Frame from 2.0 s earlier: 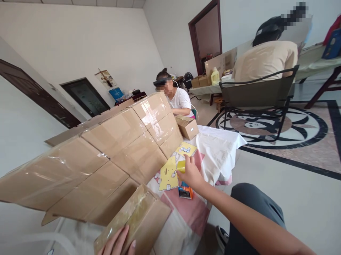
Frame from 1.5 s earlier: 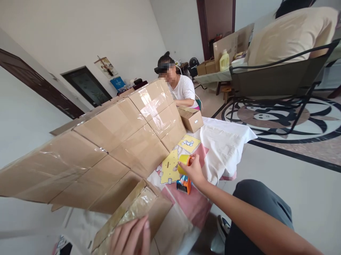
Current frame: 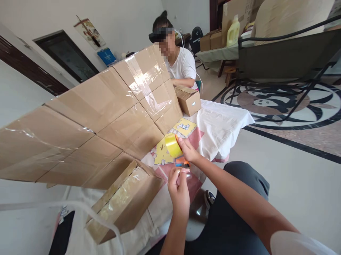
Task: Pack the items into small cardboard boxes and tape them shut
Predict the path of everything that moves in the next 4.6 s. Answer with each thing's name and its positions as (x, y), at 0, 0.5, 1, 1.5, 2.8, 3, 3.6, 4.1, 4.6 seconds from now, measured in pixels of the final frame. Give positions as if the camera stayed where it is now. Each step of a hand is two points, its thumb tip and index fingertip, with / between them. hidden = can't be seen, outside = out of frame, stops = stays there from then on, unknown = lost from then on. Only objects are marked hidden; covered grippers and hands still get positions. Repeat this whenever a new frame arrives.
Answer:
orange and blue tape dispenser with yellow roll: (177, 152) (181, 144) (181, 145) (181, 145) (181, 146) (184, 142) (183, 146) (183, 147) (181, 149)
left hand: (184, 170)/(190, 174) (193, 183)/(198, 187) (196, 186)/(201, 189) (192, 180)/(197, 183) (191, 186)/(196, 193) (190, 188)/(192, 191) (183, 164)/(176, 159) (181, 162)/(176, 160) (180, 162)/(175, 162)
right hand: (179, 135)/(179, 148) (177, 129)/(177, 135) (174, 137)/(178, 138) (176, 132)/(178, 137) (179, 128)/(177, 134) (183, 124)/(182, 130) (177, 130)/(178, 135) (176, 132)/(178, 137) unknown

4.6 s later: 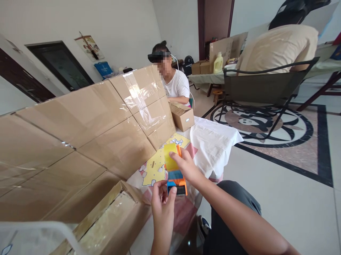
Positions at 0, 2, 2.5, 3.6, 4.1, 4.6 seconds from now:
orange and blue tape dispenser with yellow roll: (175, 169) (169, 162) (170, 165) (171, 178) (177, 167) (178, 167)
left hand: (173, 184)/(167, 183) (165, 185)/(149, 177) unknown

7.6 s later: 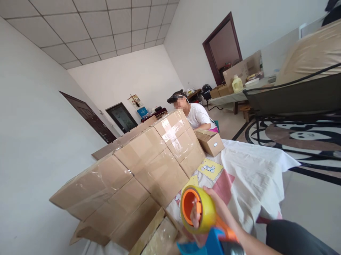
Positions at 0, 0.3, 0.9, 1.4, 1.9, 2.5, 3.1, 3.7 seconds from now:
orange and blue tape dispenser with yellow roll: hidden (208, 184) (216, 182) stops
small taped cardboard box: (157, 237) (157, 237) (157, 237) (157, 237) (157, 237) (157, 237) (157, 237) outside
strip of clear tape: hidden (200, 231) (174, 241) outside outside (138, 247) outside outside

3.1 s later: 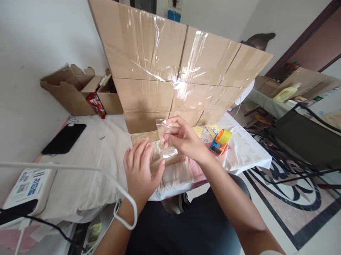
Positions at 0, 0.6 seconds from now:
strip of clear tape: (164, 135) (138, 145)
left hand: (162, 160)/(152, 142) (132, 139)/(135, 143)
right hand: (163, 137)/(167, 126) (139, 159)/(131, 142)

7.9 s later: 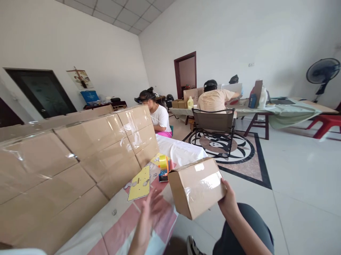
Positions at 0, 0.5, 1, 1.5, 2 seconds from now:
small taped cardboard box: (196, 187) (188, 175) (171, 151) (163, 138) (163, 138)
left hand: (147, 198)/(160, 186) (173, 199)/(160, 176) (148, 205)/(146, 198) (135, 215)/(152, 216) outside
right hand: (220, 180)/(217, 181) (210, 181)/(200, 174) unknown

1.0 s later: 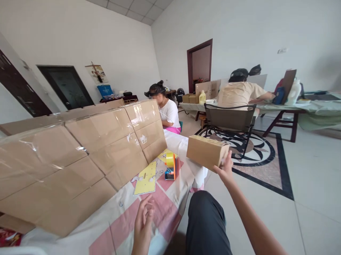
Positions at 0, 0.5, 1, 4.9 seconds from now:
small taped cardboard box: (179, 149) (171, 135) stops
small cardboard box with torn flaps: (15, 224) (15, 224) (15, 224) outside
red snack packet: (9, 238) (9, 238) (9, 238) outside
left hand: (151, 206)/(151, 197) (139, 213)/(156, 216) outside outside

